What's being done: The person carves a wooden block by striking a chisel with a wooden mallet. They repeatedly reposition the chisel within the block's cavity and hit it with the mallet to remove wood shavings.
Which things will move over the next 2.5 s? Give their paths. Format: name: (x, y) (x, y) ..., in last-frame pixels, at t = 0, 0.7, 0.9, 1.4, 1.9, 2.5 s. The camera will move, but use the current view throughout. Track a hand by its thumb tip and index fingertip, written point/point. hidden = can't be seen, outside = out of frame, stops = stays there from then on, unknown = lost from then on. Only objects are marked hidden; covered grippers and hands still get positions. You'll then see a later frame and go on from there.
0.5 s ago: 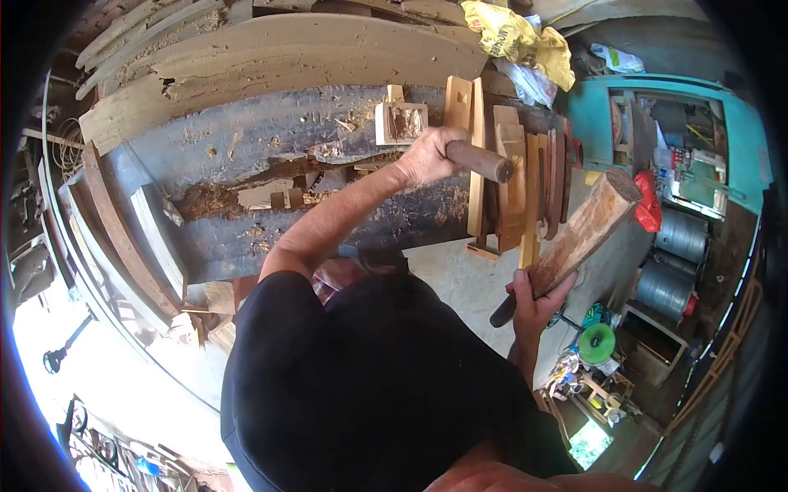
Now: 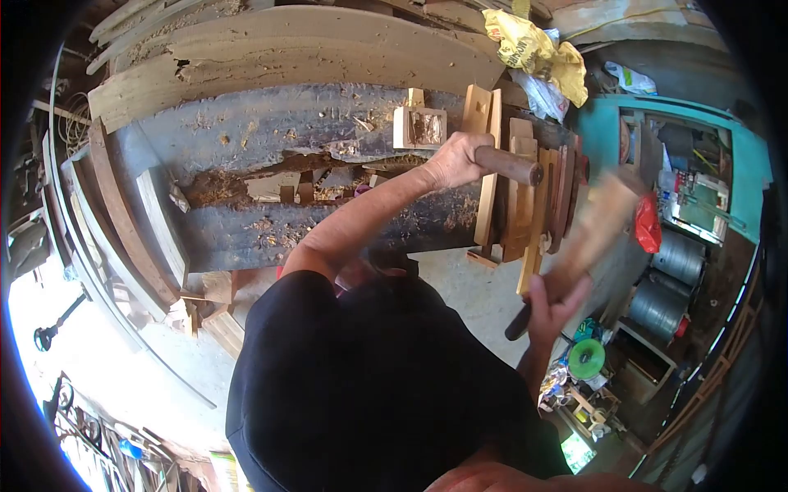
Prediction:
chisel with dark wooden handle: (485, 156) (485, 167) (482, 173) (488, 164) (482, 163) (466, 194)
wooden mallet: (581, 248) (540, 243) (581, 329) (525, 245) (522, 257) (519, 268)
left hand: (490, 173)/(484, 160) (484, 179)/(482, 165) (485, 181)/(480, 171) (487, 176)/(491, 165) (486, 175)/(490, 163) (463, 201)/(472, 187)
right hand: (537, 278)/(569, 261) (508, 262)/(533, 250) (531, 294)/(554, 274) (497, 266)/(520, 258) (481, 276)/(513, 265) (482, 290)/(507, 279)

